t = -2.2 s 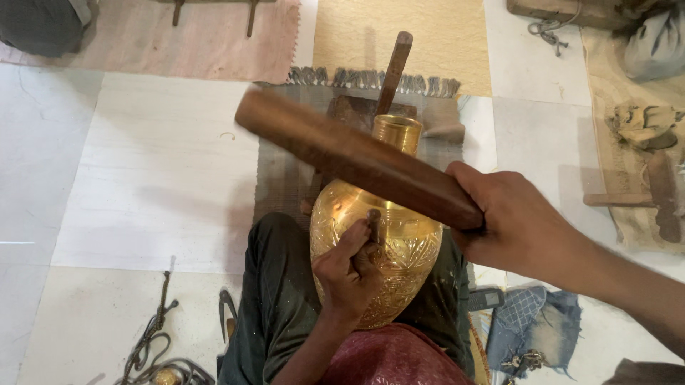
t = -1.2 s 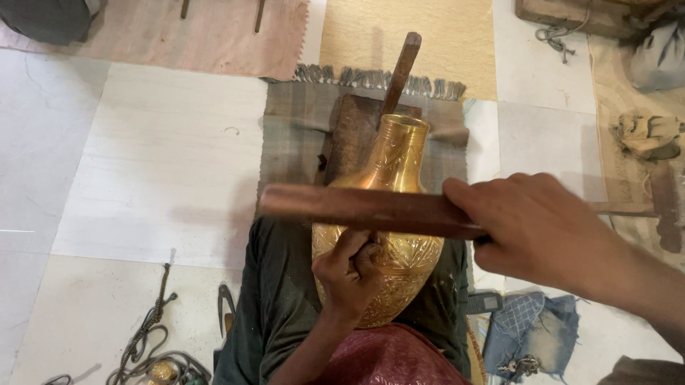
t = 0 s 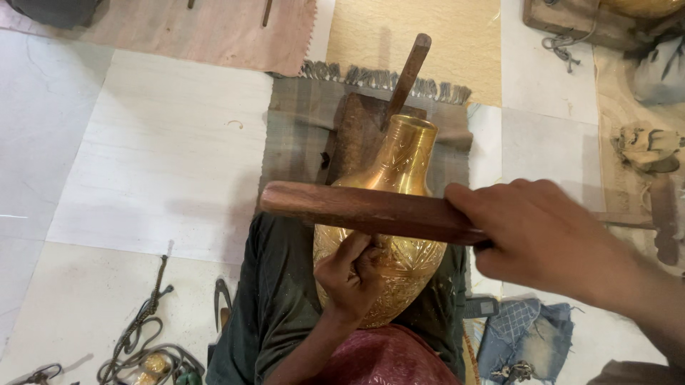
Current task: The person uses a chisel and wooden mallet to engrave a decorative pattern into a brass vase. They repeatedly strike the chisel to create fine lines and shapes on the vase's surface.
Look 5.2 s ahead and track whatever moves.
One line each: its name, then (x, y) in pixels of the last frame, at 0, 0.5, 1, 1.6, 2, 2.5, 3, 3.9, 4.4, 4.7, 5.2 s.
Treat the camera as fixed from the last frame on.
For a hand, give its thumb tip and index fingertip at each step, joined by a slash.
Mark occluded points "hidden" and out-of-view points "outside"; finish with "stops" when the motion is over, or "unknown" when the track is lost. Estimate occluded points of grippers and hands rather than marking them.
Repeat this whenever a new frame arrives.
wooden mallet stick: (377, 212) (481, 199) (402, 186) (353, 196) (370, 216) (354, 208) (344, 207) (338, 211) (336, 203) (320, 207) (341, 223)
small metal chisel: (375, 241) (361, 225) (376, 231) (380, 234) (383, 241) (380, 238) (374, 236) (379, 239) (376, 238) (377, 237) (382, 243)
left hand: (363, 240)/(372, 224) (376, 243)/(369, 223) (369, 234)/(373, 215) (375, 247)/(378, 223) (377, 242)/(377, 220) (371, 249)/(375, 220) (372, 250)/(377, 232) (371, 252)/(375, 227) (372, 253)/(371, 225) (372, 256)/(379, 232) (376, 259)/(380, 235)
right hand: (499, 245)/(473, 219) (450, 271)/(459, 258) (458, 253)/(457, 217) (474, 232)/(459, 204) (489, 227)/(469, 204) (487, 224)/(468, 197) (474, 218)/(452, 197) (459, 224)/(445, 205) (475, 226)/(462, 204) (461, 219)/(441, 209) (442, 220)/(428, 206)

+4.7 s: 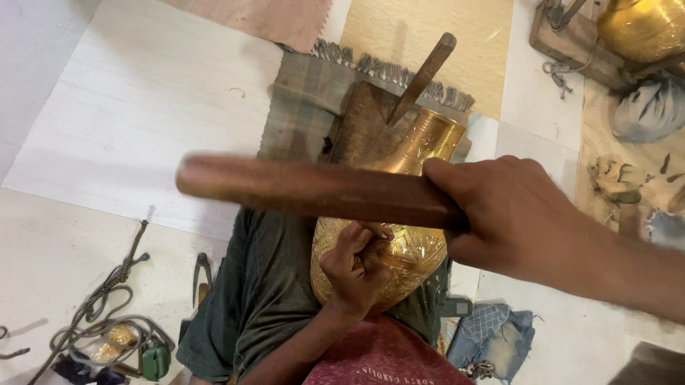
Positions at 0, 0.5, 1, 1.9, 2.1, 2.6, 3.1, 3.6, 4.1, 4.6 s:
wooden mallet stick: (326, 191) (347, 210) (331, 197) (356, 213) (358, 219) (358, 223) (357, 215) (522, 168) (464, 279) (461, 254)
small metal chisel: (375, 229) (380, 236) (378, 233) (382, 239) (383, 242) (380, 248) (380, 241) (289, 200) (360, 198) (379, 228)
engraved brass vase: (393, 225) (393, 225) (393, 225) (393, 225) (393, 225) (393, 225) (393, 225) (390, 215) (404, 212) (402, 204)
left hand: (366, 247)/(378, 225) (370, 250)/(380, 227) (370, 253)/(374, 223) (372, 249)/(379, 230) (372, 252)/(379, 232) (373, 252)/(370, 219) (375, 255)/(375, 227) (313, 212)/(301, 199) (365, 219)/(366, 189) (359, 246)/(382, 223)
right hand: (467, 221)/(448, 209) (450, 219)/(436, 204) (446, 209)/(431, 199) (470, 217)/(453, 201) (468, 218)/(453, 203) (465, 224)/(453, 210) (462, 220)/(454, 206) (474, 221)/(494, 210) (426, 312)/(435, 299) (421, 299)/(430, 291)

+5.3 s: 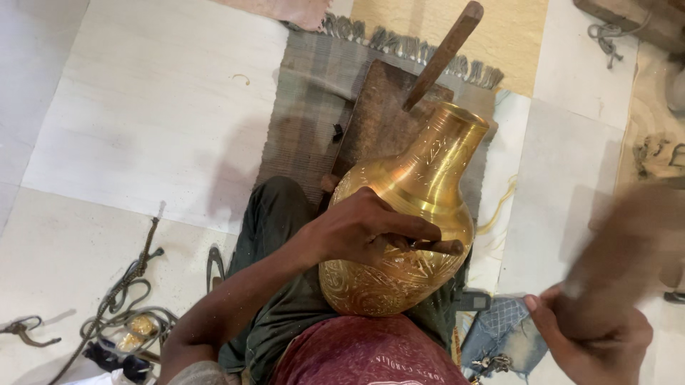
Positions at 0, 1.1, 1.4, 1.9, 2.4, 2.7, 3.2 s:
wooden mallet stick: (610, 267) (522, 268) (529, 273) (563, 268) (635, 289) (523, 266) (603, 293)
small metal chisel: (433, 246) (438, 248) (451, 250) (453, 253) (457, 256) (451, 252) (459, 257)
left hand: (393, 243)/(434, 232) (417, 258)/(453, 239) (415, 256)/(453, 238) (409, 251)/(458, 244) (406, 251)/(457, 244) (410, 253)/(459, 244) (414, 252)/(463, 246)
right hand: (538, 304)/(551, 314) (533, 317)/(542, 294) (538, 315)/(547, 298) (532, 305)/(544, 306) (534, 307)/(546, 308) (536, 311)/(550, 293) (545, 322)/(557, 306)

